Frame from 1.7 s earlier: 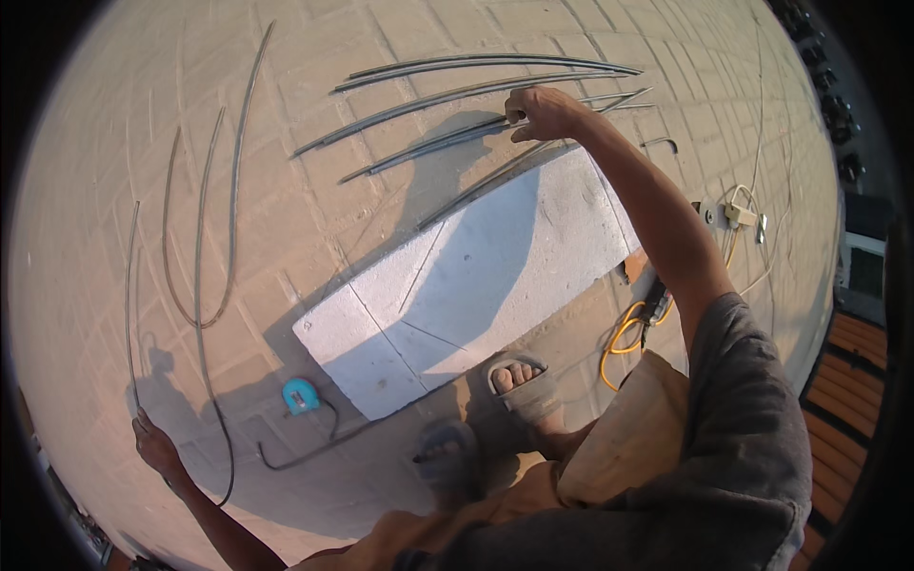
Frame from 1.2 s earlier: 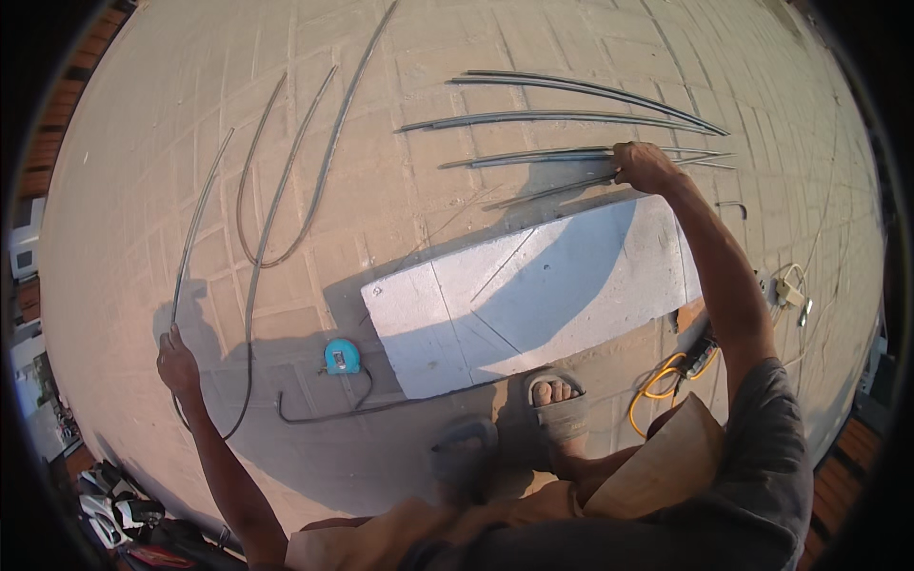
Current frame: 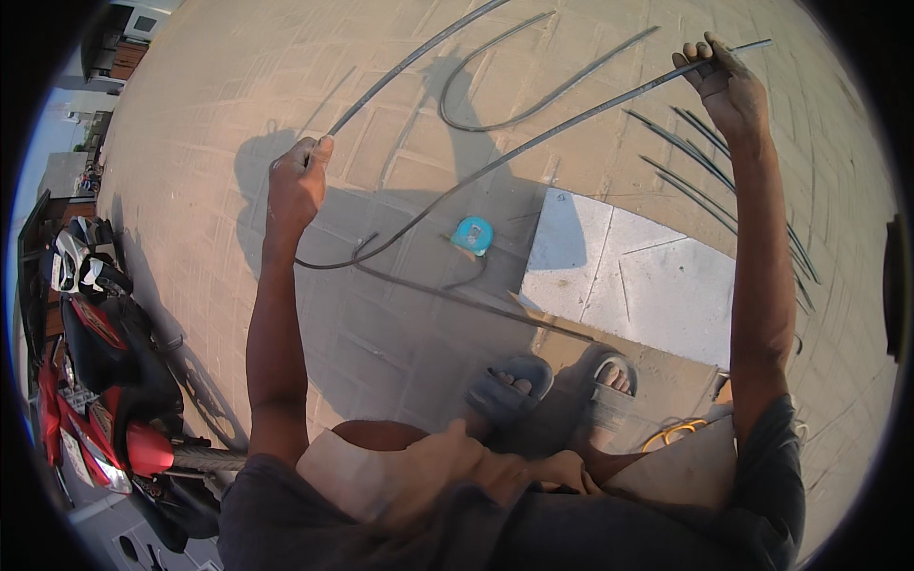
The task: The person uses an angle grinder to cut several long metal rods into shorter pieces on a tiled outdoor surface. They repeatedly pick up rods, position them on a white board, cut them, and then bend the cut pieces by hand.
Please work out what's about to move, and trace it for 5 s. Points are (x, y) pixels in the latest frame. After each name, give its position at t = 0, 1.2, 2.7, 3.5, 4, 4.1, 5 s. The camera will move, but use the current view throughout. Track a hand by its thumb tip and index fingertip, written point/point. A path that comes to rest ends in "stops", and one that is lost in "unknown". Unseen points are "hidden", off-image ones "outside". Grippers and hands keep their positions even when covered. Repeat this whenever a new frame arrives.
long U-bent metal rod: (357, 258) (524, 268) (563, 268) (524, 238) (512, 240) (507, 236) (507, 249)
short straight metal rod: (728, 228) (728, 228) (765, 285) (742, 308) (731, 298) (714, 297) (695, 291)
left hand: (326, 136)/(314, 166) (642, 174)/(630, 162) (672, 230)/(690, 195) (656, 294)/(660, 284) (659, 282)/(656, 274) (647, 259)/(642, 257) (591, 280)/(578, 275)
right hand: (722, 46)/(701, 35) (789, 333)/(784, 334) (766, 302)/(766, 285) (751, 320)/(750, 316) (756, 314)/(754, 308) (760, 321)/(757, 312) (765, 317)/(765, 312)

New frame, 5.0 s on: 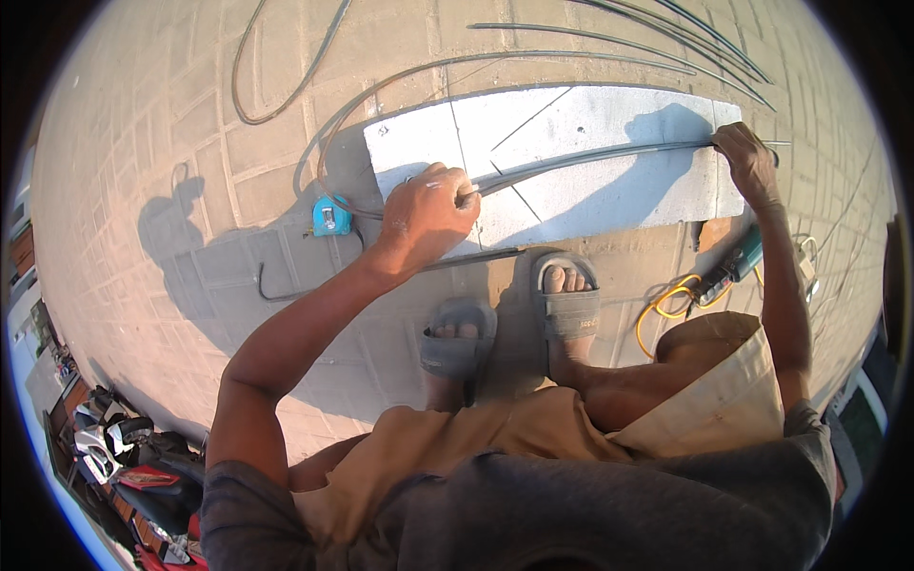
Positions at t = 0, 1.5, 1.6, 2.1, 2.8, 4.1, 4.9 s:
long U-bent metal rod: (368, 216) (400, 179) (421, 174) (429, 176) (438, 174) (436, 186) (436, 186)
short straight metal rod: (614, 151) outside stops
teal angle grinder: (743, 257) (743, 257) (743, 257) (743, 257) (754, 253) (683, 157) (682, 158)
left hand: (474, 198)/(458, 199) (469, 179)/(464, 175) (489, 174)/(486, 167) (513, 158)/(512, 149) (523, 153)/(517, 141) (621, 251)/(587, 197) (624, 240)/(601, 193)
right hand: (723, 145)/(721, 139) (619, 141)/(628, 142) (640, 131)/(645, 129) (648, 124)/(647, 120) (730, 238)/(730, 247) (644, 158)/(639, 150) (641, 162)/(645, 153)

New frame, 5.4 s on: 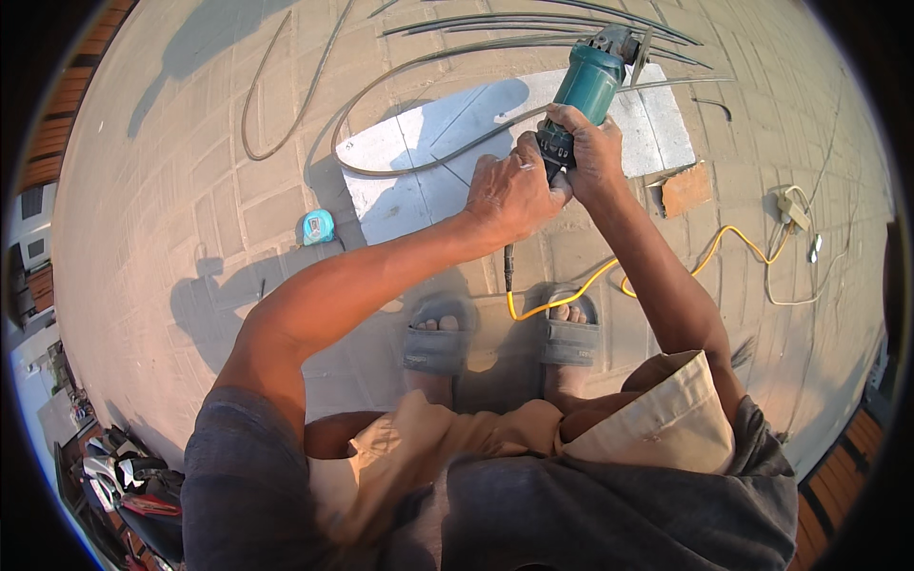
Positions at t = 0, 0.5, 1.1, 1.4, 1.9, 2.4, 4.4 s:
teal angle grinder: (586, 93) (511, 182) (456, 203) (455, 204) (457, 202) (451, 204) (457, 214)
left hand: (565, 188)/(523, 154) (310, 131)/(293, 142) (343, 118)/(332, 137) (343, 120)/(331, 142) (350, 122)/(342, 143) stops
right hand: (554, 108)/(563, 106) (522, 227)/(504, 194) (462, 239)/(460, 225) (460, 244)/(458, 227) (464, 246)/(462, 225) (458, 242)/(454, 226) (467, 249)/(463, 233)

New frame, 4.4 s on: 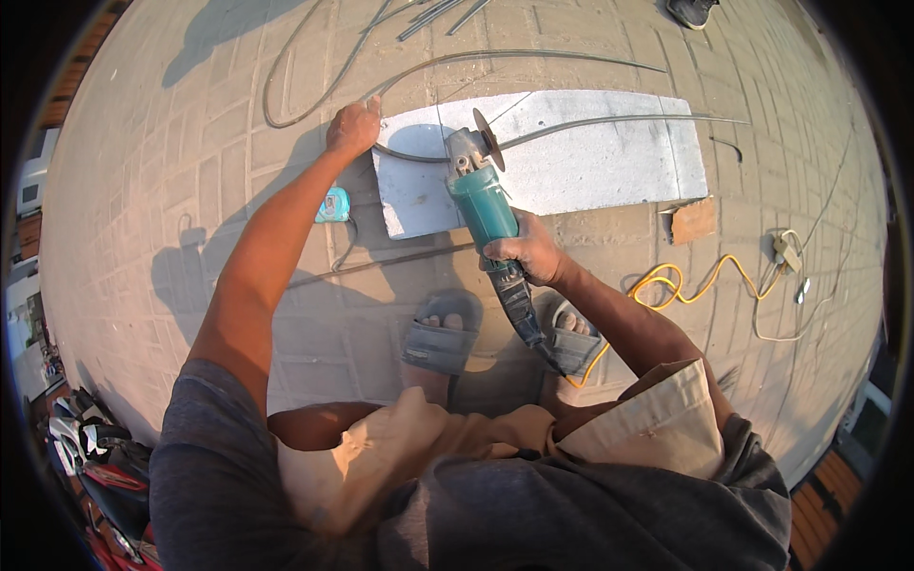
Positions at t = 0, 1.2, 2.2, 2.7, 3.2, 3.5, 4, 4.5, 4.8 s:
long U-bent metal rod: (407, 157) (406, 156) (404, 154) (413, 154) (413, 154) (413, 154) (385, 155) stops
teal angle grinder: (486, 211) (484, 207) (487, 185) (643, 70) (672, 90) (692, 118) (721, 224) (706, 225) (707, 223)
left hand: (376, 97)/(362, 117) (377, 95)/(360, 116) (377, 108)/(364, 107) (591, 162)/(543, 120) (609, 157)/(587, 134) (609, 160)/(578, 126) (393, 78)/(380, 64) (389, 97)/(379, 84) (390, 100)/(382, 87)
right hand: (488, 248)/(483, 232) (487, 246)/(482, 230) (492, 224)/(484, 205) (610, 72)/(611, 77) (634, 82)/(642, 93) (657, 117)/(669, 121) (698, 220)/(704, 235) (687, 223)/(698, 239) (685, 224)/(697, 239)

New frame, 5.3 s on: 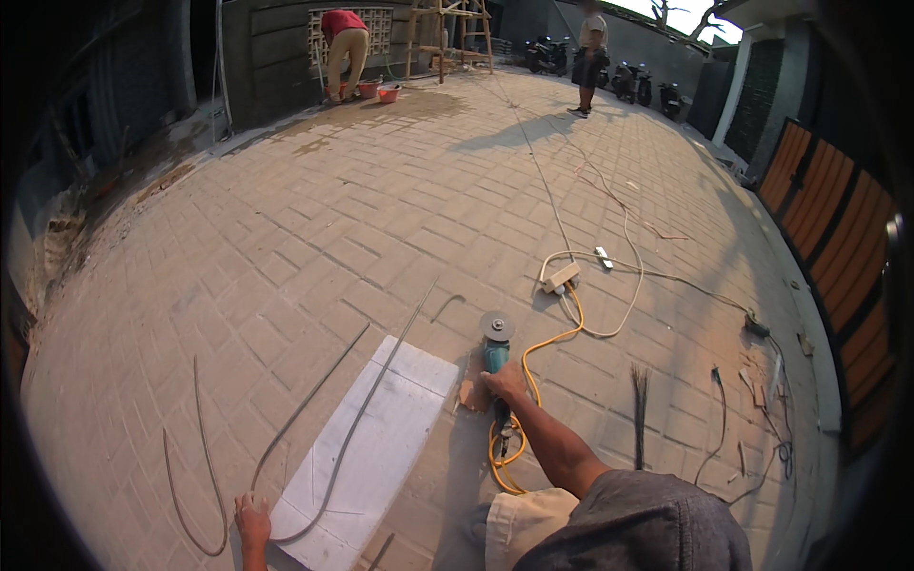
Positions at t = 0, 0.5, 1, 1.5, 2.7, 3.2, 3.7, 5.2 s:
long U-bent metal rod: (293, 538) (293, 538) (294, 537) (297, 537) (283, 529) (170, 502) hidden outside
left hand: (264, 504)/(251, 496) (264, 506)/(251, 498) (264, 507)/(252, 499) (266, 507)/(253, 499) (280, 539)/(261, 521) (179, 518)/(195, 526) unknown
right hand: (483, 377)/(506, 370) (484, 374)/(507, 368) (486, 372)/(509, 369) (493, 369)/(518, 361) (405, 301)/(405, 295) (340, 252)/(342, 247) (323, 308)/(346, 297) (377, 330)/(385, 317)

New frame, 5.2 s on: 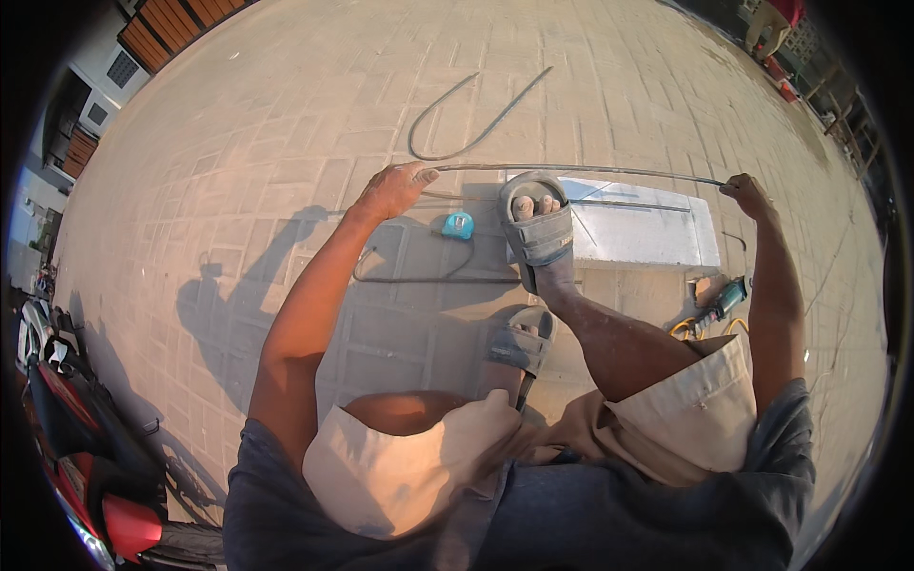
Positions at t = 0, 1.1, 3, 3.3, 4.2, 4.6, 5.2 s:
long U-bent metal rod: (450, 168) (391, 180) (331, 102) (330, 61) outside outside outside
left hand: (436, 172)/(420, 167) (369, 194)/(362, 197) unknown
right hand: (721, 188)/(727, 190) (724, 322)/(740, 339) (651, 69)/(655, 67) unknown

